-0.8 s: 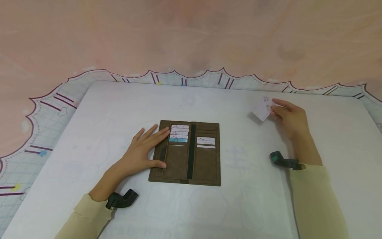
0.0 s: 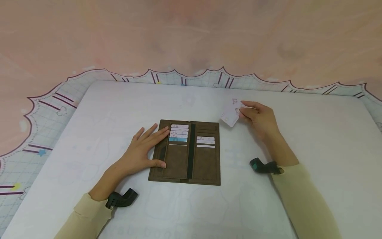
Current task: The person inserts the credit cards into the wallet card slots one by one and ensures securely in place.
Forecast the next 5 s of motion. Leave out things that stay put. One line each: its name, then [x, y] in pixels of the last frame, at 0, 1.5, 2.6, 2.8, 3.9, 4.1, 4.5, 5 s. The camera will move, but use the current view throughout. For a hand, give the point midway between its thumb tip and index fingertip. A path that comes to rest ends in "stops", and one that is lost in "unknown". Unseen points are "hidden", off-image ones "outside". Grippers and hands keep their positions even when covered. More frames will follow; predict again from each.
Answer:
white card with purple print: [233, 112] [213, 123] [208, 125] [208, 126] [206, 129] stops
right hand: [237, 106] [219, 116] [212, 118] [210, 118] [204, 122] [204, 123] [204, 124] [205, 126]

